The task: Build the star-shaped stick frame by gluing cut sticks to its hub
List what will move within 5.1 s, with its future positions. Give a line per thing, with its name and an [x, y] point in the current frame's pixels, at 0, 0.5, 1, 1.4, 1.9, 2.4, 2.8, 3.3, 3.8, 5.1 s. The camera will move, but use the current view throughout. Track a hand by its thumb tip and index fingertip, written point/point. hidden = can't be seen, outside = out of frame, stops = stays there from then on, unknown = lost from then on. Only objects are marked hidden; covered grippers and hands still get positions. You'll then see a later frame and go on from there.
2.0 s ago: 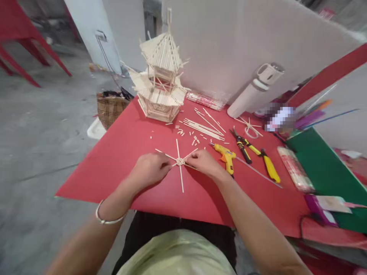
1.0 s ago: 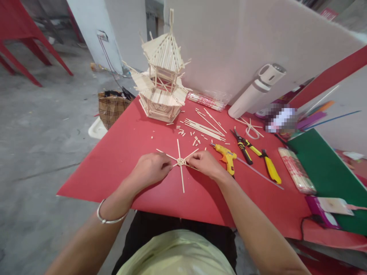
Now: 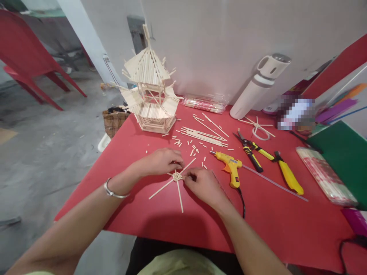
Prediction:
left hand: [178, 165]/[182, 171] [177, 164]/[180, 170] [183, 169]/[183, 174] [170, 167]/[167, 174] [169, 171]/[167, 176] [171, 170]/[169, 176] [169, 170]/[170, 177] [169, 171]/[168, 177] [171, 172]/[168, 177] [169, 175]/[168, 178]
right hand: [187, 177]/[183, 181] [189, 173]/[187, 176] [187, 169]/[186, 172] [188, 179]/[188, 181] [224, 174]/[223, 174] [182, 175]/[176, 172] [182, 175]/[174, 173] [182, 174]/[174, 172] [182, 175]/[174, 172] [232, 174]/[234, 174]

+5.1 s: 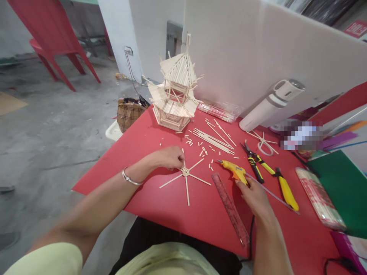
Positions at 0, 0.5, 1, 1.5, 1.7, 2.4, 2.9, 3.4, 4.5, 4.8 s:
yellow hot glue gun: [236, 170] [223, 164] [208, 163] [208, 162] [208, 162] [206, 163] [203, 165] [205, 164] stops
right hand: [236, 178]/[237, 180] [217, 176]/[230, 170] [212, 171]/[218, 165] stops

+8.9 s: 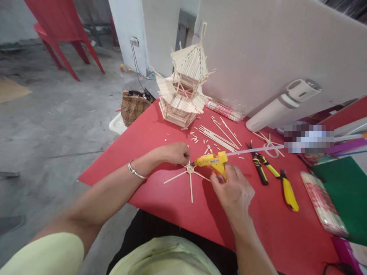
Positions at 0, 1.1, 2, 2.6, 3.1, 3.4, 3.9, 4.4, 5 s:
yellow hot glue gun: [214, 161] [214, 161] [213, 161] [214, 161] [213, 160] [214, 160] [216, 161] [224, 161] [230, 160]
left hand: [185, 164]/[185, 166] [185, 164]/[185, 166] [186, 164]/[185, 166] [186, 164]/[185, 166] [186, 164]/[185, 166] [186, 164]/[186, 166] [184, 159]/[183, 163] [190, 143]/[191, 146] [191, 136]/[189, 136]
right hand: [218, 171]/[224, 164] [218, 171]/[223, 165] [218, 171]/[223, 165] [219, 171]/[224, 164] [219, 171]/[223, 163] [218, 170]/[223, 164] [220, 170]/[226, 164] [228, 170]/[233, 165] [232, 169]/[237, 166]

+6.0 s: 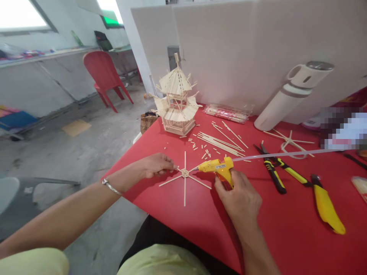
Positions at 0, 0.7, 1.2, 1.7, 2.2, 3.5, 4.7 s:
yellow hot glue gun: [219, 167] [219, 169] [208, 167] [201, 165] [203, 163] [196, 164] [198, 164]
left hand: [179, 169]/[173, 172] [181, 171]/[172, 176] [180, 174]/[175, 177] [177, 172]/[169, 175] [178, 170]/[171, 175] [175, 175]/[174, 173] [181, 174]/[179, 174]
right hand: [221, 177]/[229, 171] [221, 179]/[229, 173] [211, 178]/[218, 170] [207, 176]/[213, 166] [207, 173]/[214, 165] [201, 173]/[206, 164] [206, 173]/[208, 163]

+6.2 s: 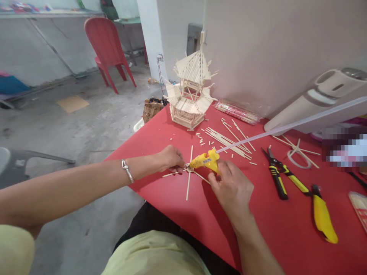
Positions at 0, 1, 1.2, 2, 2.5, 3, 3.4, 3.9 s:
yellow hot glue gun: [207, 160] [208, 160] [209, 161] [246, 178] [255, 186] stops
right hand: [217, 170]/[217, 160] [215, 171]/[218, 161] [216, 170]/[219, 161] [239, 186]/[251, 184] [230, 191]/[231, 185] [189, 186]/[189, 177] stops

